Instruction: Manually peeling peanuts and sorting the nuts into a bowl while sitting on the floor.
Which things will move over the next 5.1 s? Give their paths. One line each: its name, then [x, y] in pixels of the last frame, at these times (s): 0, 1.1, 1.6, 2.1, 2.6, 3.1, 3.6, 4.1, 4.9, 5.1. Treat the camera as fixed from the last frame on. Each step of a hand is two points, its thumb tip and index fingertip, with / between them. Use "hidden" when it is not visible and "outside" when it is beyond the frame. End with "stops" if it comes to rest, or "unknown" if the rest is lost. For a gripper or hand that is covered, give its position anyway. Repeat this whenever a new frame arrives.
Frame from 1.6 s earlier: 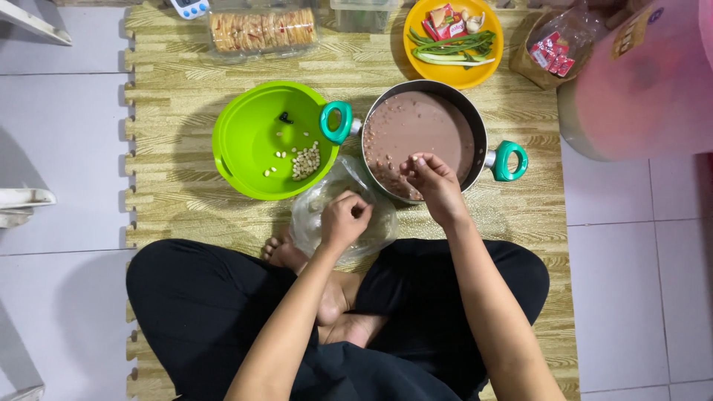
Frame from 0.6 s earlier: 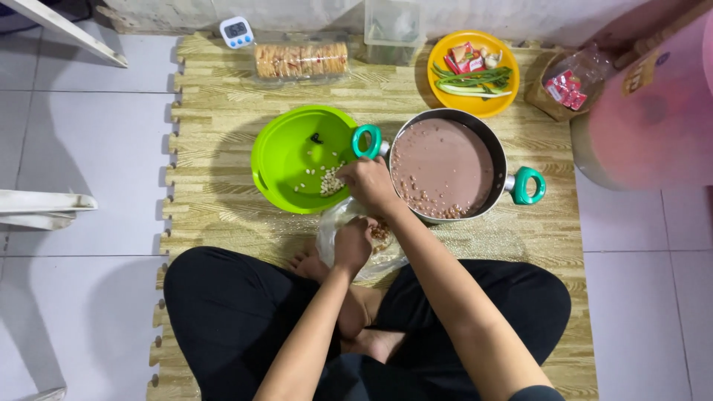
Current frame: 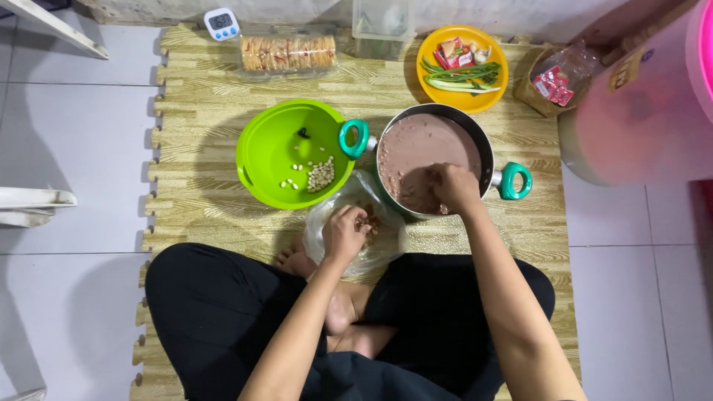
small handful of peanuts: hidden [438, 183] [429, 180] [425, 180] stops
left hand: [366, 228]/[365, 218] [425, 179]/[421, 177] [422, 181]/[420, 177] [419, 179]/[421, 175] [416, 179]/[421, 178] [417, 180]/[420, 178] [415, 179]/[419, 177] [416, 180]/[419, 179] stops
right hand: [435, 183]/[430, 172] [425, 181]/[421, 169] stops

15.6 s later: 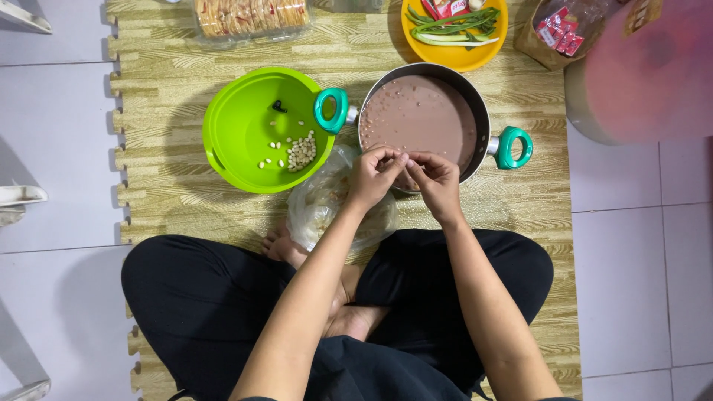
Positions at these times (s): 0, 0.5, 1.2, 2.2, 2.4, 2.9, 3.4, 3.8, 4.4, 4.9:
left hand: [404, 158]/[403, 162] [404, 159]/[404, 164] [405, 159]/[404, 160] [402, 160]/[401, 161] [394, 178]/[389, 178] [349, 221]/[353, 220] [351, 216]/[357, 202] [373, 191]/[378, 178] [404, 170]/[406, 153] [414, 161]/[405, 155]
right hand: [405, 164]/[406, 156] [408, 160]/[406, 153] [404, 165]/[407, 153] [423, 158]/[420, 148] [420, 158]/[419, 149] [305, 166]/[303, 156] [332, 151]/[327, 143] [426, 152]/[422, 141] [417, 170]/[414, 157] [408, 164]/[404, 151]

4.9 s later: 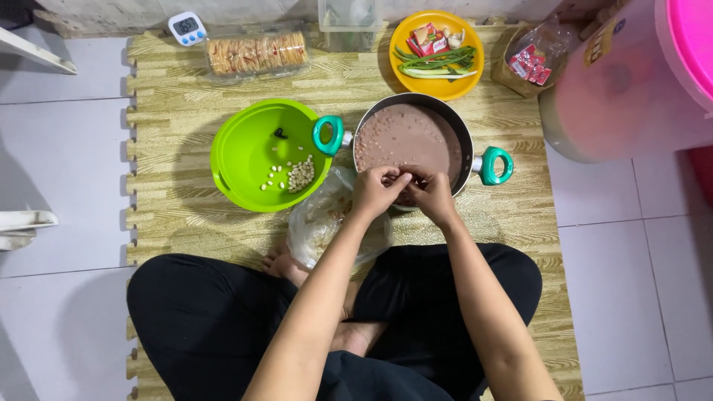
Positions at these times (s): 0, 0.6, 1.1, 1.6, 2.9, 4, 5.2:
small handful of peanuts: [416, 182] [410, 179] [405, 177] stops
left hand: [407, 179]/[399, 174] [402, 177]/[399, 172] [398, 176]/[400, 172] [392, 175]/[399, 173] [397, 179]/[399, 176] stops

